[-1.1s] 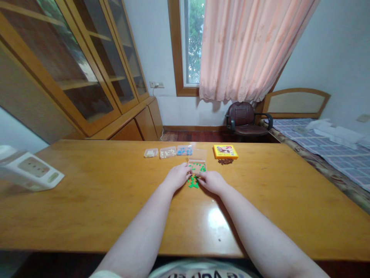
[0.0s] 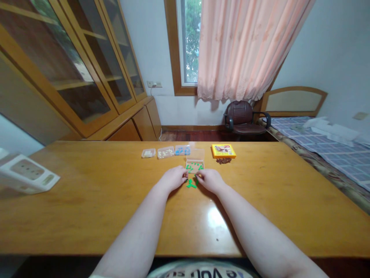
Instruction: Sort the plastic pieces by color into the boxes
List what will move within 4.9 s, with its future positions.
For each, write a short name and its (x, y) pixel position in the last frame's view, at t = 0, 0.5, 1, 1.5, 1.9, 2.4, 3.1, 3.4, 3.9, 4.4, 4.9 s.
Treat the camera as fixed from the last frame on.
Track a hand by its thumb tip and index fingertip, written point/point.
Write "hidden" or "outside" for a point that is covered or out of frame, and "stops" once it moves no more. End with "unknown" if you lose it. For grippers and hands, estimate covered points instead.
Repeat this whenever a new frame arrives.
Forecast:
left hand: (185, 179)/(187, 179) (185, 187)/(186, 187) (186, 186)/(185, 188) (187, 188)/(186, 188) (187, 177)/(187, 180) (188, 180)/(189, 178) (189, 176)/(190, 177) (188, 167)/(191, 163) (186, 182)/(185, 181) (188, 168)/(189, 168) (189, 189)/(189, 185)
right hand: (197, 177)/(197, 178) (199, 177)/(197, 177) (195, 187)/(193, 186) (196, 184)/(195, 184) (199, 185)/(192, 185) (196, 185)/(195, 186) (202, 170)/(200, 168) (199, 175)/(197, 174) (198, 176)/(197, 177) stops

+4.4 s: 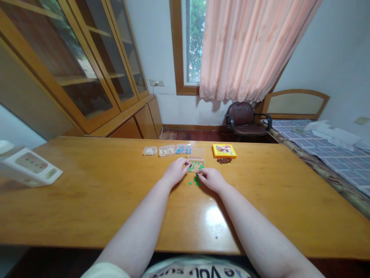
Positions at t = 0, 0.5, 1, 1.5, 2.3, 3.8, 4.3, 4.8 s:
left hand: (189, 166)/(190, 167) (189, 187)/(189, 183) (190, 174)/(190, 176) (193, 172)/(195, 172) (195, 182)/(197, 179) (196, 183)/(196, 183) (191, 170)/(192, 168) (201, 191)/(198, 183)
right hand: (199, 175)/(197, 176) (201, 176)/(198, 175) (202, 178)/(197, 175) (200, 176)/(201, 176) (205, 173)/(207, 175) (203, 170)/(203, 170) (206, 176)/(207, 176) (206, 181)/(205, 179)

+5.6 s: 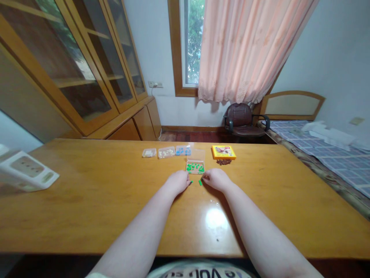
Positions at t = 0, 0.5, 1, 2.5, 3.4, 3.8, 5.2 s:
clear hinged plastic box: (195, 167) (195, 167) (195, 167) (195, 167) (196, 167) (199, 168) (201, 161)
bunch of green plastic pieces: (201, 182) (201, 182) (201, 182) (198, 168) (196, 168) (199, 169) (200, 162)
left hand: (190, 182)/(188, 182) (190, 182)/(188, 183) (191, 170)/(192, 163) (197, 174)/(198, 174) (194, 174)/(187, 153) (194, 175)/(193, 161) (197, 174)/(196, 162)
right hand: (204, 178)/(205, 180) (205, 179)/(206, 181) (204, 179)/(204, 181) (201, 177)/(200, 177) (200, 177)/(208, 155) (202, 176)/(202, 158) (201, 172)/(204, 163)

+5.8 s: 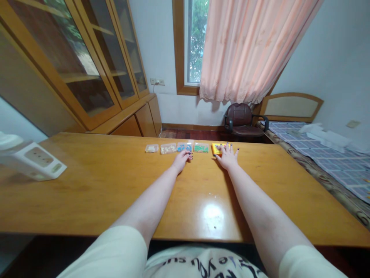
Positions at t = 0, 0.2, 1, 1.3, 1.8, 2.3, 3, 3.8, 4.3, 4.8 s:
yellow hinged plastic box: (222, 149) (223, 150) (223, 163) (220, 162) (202, 175) (198, 171) (200, 166) (202, 168) (202, 165) (201, 164)
bunch of brown plastic pieces: (221, 158) (221, 158) (221, 173) (221, 174) (204, 189) stops
left hand: (189, 154)/(190, 154) (189, 154)/(190, 154) (197, 160)/(199, 157) (218, 173)/(219, 163) (198, 197)/(199, 180) (193, 179)/(190, 159) (193, 177)/(191, 156) (194, 178)/(190, 153) (196, 180)/(194, 153) (195, 178)/(195, 156)
right hand: (215, 154)/(221, 145) (223, 155)/(222, 148) (232, 163)/(233, 158) (230, 161)/(230, 157) (207, 177)/(209, 170) (211, 164)/(209, 159) (206, 178)/(205, 159) (212, 161)/(207, 161) (213, 162)/(208, 158) (211, 163)/(210, 153)

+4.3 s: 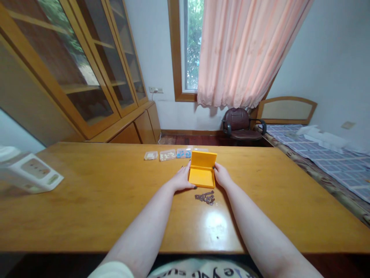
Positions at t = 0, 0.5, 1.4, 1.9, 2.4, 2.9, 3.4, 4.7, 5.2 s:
bunch of brown plastic pieces: (206, 198) (206, 198) (202, 197) (205, 192) (202, 191) stops
left hand: (196, 188)/(193, 160) (196, 185)/(194, 163) (226, 225)/(230, 200) (206, 193)/(211, 187) (194, 193)/(195, 189) (191, 191)/(193, 187) (192, 187)/(192, 189) (192, 177)/(193, 178) (191, 190)/(189, 190)
right hand: (213, 168)/(208, 164) (211, 169)/(210, 159) (213, 165)/(214, 161) (216, 165)/(216, 161) (209, 174)/(212, 173) (212, 189)/(209, 187) (212, 188)/(207, 188) (208, 188)/(206, 188) (209, 188)/(207, 190)

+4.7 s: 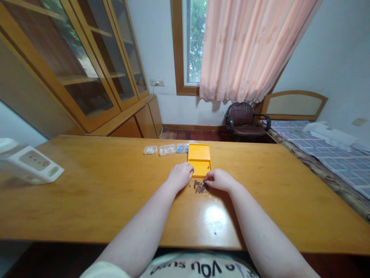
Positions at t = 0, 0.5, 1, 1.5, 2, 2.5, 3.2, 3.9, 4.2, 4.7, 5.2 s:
left hand: (192, 172)/(192, 173) (190, 185)/(188, 185) (191, 184)/(188, 184) (189, 185)/(187, 186) (187, 179)/(187, 180) (189, 183)/(187, 186) (189, 183)/(189, 183) (191, 175)/(192, 174) (194, 182)/(195, 182) (192, 179)/(193, 180) (193, 178)/(196, 178)
right hand: (208, 183)/(206, 184) (208, 184)/(206, 185) (208, 175)/(207, 175) (210, 185)/(207, 183) (210, 182)/(209, 183) (208, 173)/(206, 172) (201, 184)/(197, 184) (201, 183)/(198, 183) (199, 184)/(199, 185) (204, 174)/(202, 174) (205, 183)/(199, 182)

